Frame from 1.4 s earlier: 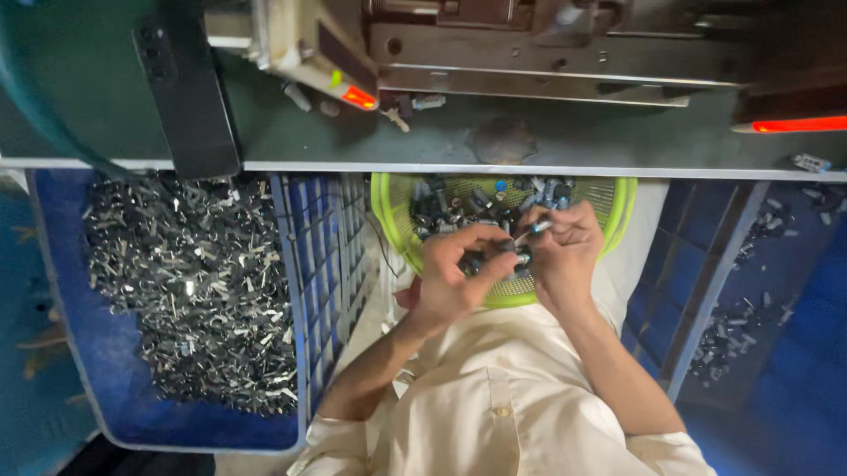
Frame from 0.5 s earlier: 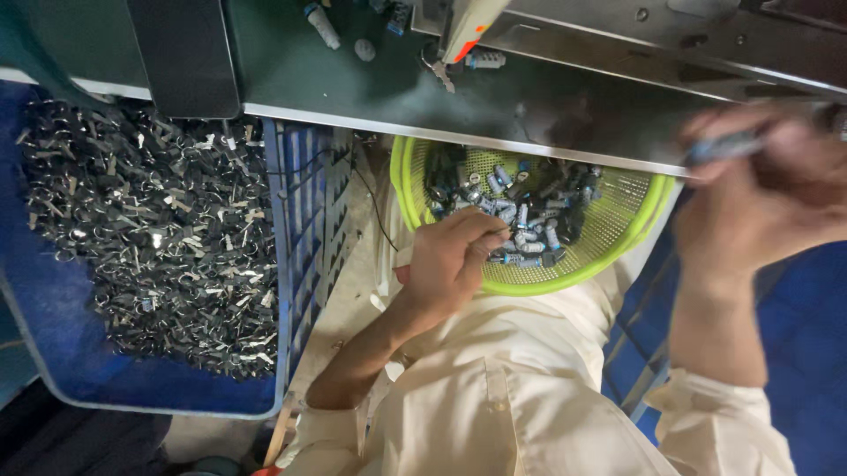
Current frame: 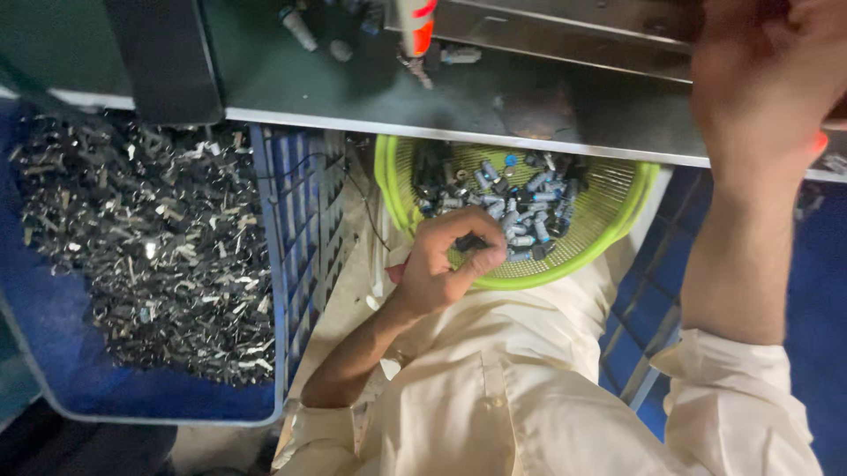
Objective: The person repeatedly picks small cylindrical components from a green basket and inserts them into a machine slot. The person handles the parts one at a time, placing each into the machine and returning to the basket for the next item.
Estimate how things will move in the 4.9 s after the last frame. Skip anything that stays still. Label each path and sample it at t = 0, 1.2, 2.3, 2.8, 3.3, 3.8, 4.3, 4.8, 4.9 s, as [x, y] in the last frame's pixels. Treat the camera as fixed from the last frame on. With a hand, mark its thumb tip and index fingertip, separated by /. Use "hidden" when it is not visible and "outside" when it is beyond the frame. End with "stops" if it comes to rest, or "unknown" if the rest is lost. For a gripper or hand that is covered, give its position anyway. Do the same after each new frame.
grey lock cylinder with blue end: hidden [708, 120] [549, 237] [565, 217] hidden hidden hidden hidden hidden
left hand: [500, 257]/[495, 252] [486, 260]/[484, 241] [523, 243]/[544, 223] [529, 244]/[525, 231] [490, 239]/[499, 245] [500, 246]/[496, 233] [503, 243]/[498, 233] [464, 184]/[454, 161] [462, 159]/[449, 148]
right hand: [716, 22]/[716, 33] [695, 99]/[754, 103] [540, 232]/[542, 227] [566, 205]/[596, 203] outside [519, 219]/[519, 195] [530, 221]/[557, 212] outside outside

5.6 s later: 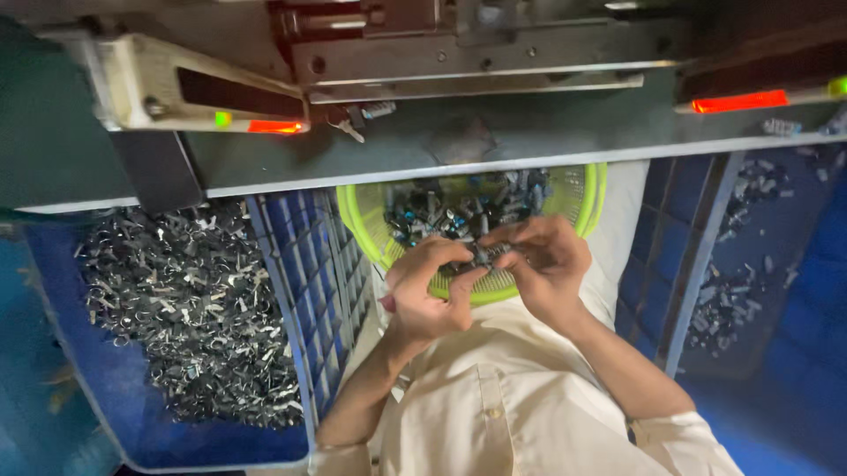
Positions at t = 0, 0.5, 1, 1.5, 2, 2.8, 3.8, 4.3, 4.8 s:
grey lock cylinder with blue end: [495, 253] [503, 249] [503, 152] [502, 5] hidden hidden hidden hidden hidden
grey lock cylinder with blue end: hidden hidden hidden hidden hidden [447, 268] [492, 234] hidden hidden
left hand: [477, 266]/[467, 253] [401, 313]/[399, 310] [437, 189]/[438, 183] [466, 254]/[469, 249] [468, 289]/[469, 267] [434, 285]/[420, 266] [396, 315]/[383, 310] outside outside

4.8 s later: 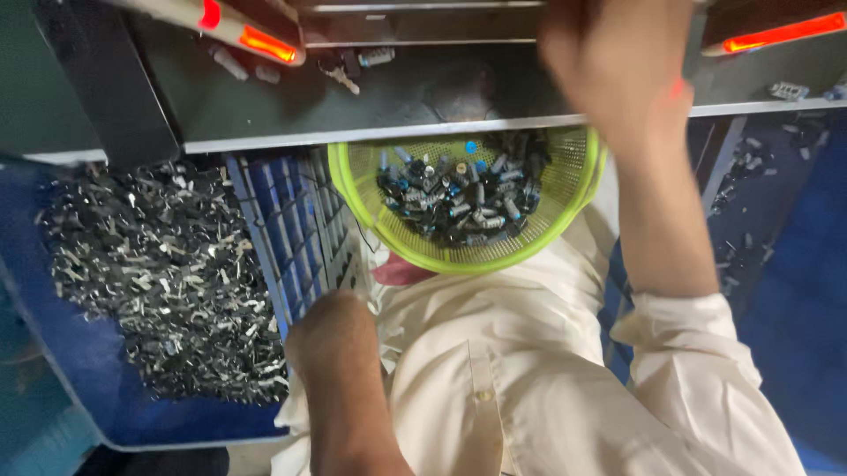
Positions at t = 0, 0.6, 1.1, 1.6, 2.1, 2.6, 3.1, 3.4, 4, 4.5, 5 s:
grey lock cylinder with blue end: hidden [495, 227] [515, 220] [532, 171] outside outside outside hidden hidden hidden hidden
grey lock cylinder with blue end: hidden hidden hidden hidden hidden [447, 224] [474, 200] outside outside outside hidden
black-headed key: hidden [465, 235] [483, 223] hidden hidden hidden hidden hidden hidden hidden hidden
left hand: outside [482, 236]/[480, 222] [489, 227]/[487, 212] [425, 214]/[422, 208] [380, 236]/[409, 241] [433, 227]/[419, 210] [345, 300]/[321, 298] [436, 221]/[440, 206] [482, 151]/[498, 141] [423, 250]/[435, 243] [433, 242]/[433, 212]
right hand: [572, 54]/[572, 51] [519, 221]/[512, 212] [527, 219]/[543, 211] [527, 169]/[562, 146] outside [458, 218]/[456, 210] [498, 180]/[495, 175] outside [586, 158]/[583, 149] [506, 154]/[489, 125] [495, 221]/[481, 218]

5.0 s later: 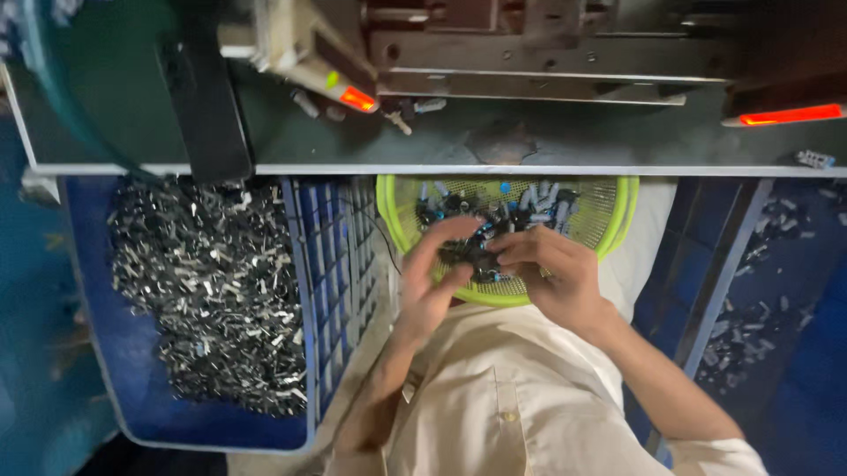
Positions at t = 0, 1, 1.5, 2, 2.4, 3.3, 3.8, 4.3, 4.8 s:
grey lock cylinder with blue end: hidden [517, 232] [574, 33] [568, 28] [562, 23] hidden hidden hidden hidden
grey lock cylinder with blue end: hidden hidden hidden hidden [515, 244] [558, 3] [518, 20] hidden hidden
grey lock cylinder with blue end: hidden hidden hidden hidden hidden hidden hidden [558, 243] [563, 44]
left hand: [465, 274]/[466, 246] [483, 258]/[490, 240] [484, 254]/[492, 249] [459, 265]/[469, 267] [493, 251]/[488, 233] [511, 222]/[507, 214] [503, 241]/[512, 222] [537, 265]/[536, 254] [468, 263]/[485, 261]
right hand: [525, 260]/[512, 255] [520, 231]/[534, 219] [611, 57]/[617, 39] [549, 200]/[562, 159] [525, 247]/[537, 234] [586, 16]/outside [561, 224]/[561, 215] [562, 242]/[588, 232] [590, 73]/[589, 52]

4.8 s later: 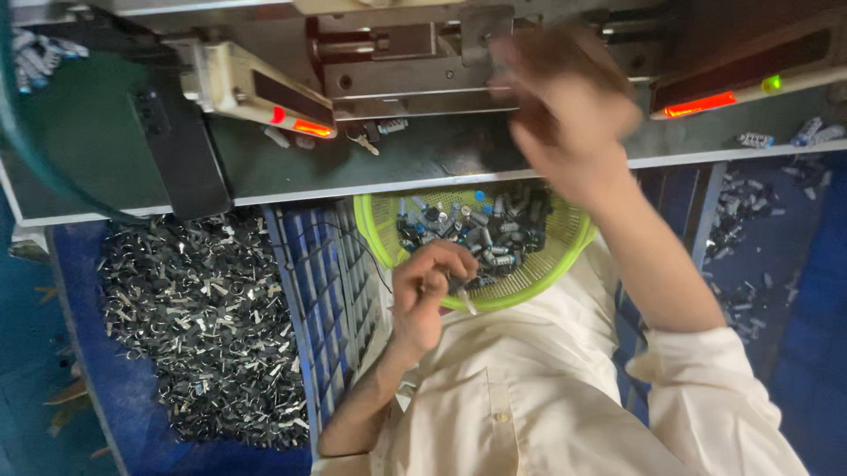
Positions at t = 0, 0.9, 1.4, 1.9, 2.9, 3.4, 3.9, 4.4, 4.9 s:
grey lock cylinder with blue end: hidden [483, 258] [508, 242] hidden hidden hidden hidden hidden hidden
grey lock cylinder with blue end: hidden hidden hidden hidden [528, 241] [525, 216] [504, 15] [480, 37] [480, 37]
left hand: [442, 275]/[461, 271] [472, 262]/[462, 243] [308, 321]/[355, 351] [478, 252]/[475, 244] [506, 251]/[503, 240] [383, 342]/[377, 319] [238, 334]/[281, 308] [502, 270]/[499, 254] [486, 274]/[487, 251]
right hand: [530, 87]/[523, 69] [502, 261]/[496, 250] [510, 227]/[525, 218] unknown

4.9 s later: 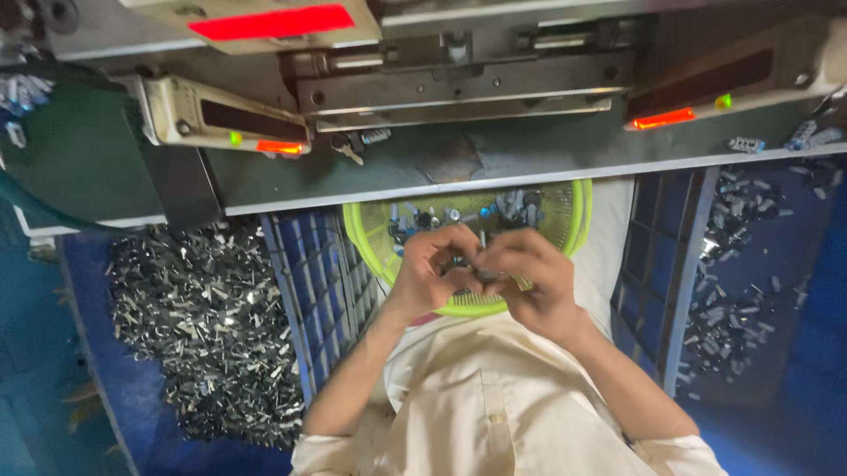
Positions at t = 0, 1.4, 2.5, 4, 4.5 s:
grey lock cylinder with blue end: [484, 272] [480, 36] [490, 46] hidden hidden
grey lock cylinder with blue end: hidden hidden hidden [494, 255] [534, 126]
left hand: [479, 280]/[479, 257] [412, 302]/[440, 302] [412, 290]/[424, 291] [471, 268]/[464, 252] [410, 245]/[417, 230]
right hand: [497, 275]/[493, 263] [506, 47]/[478, 33] [517, 232]/[525, 218] [512, 258]/[520, 241] [536, 121]/[566, 107]

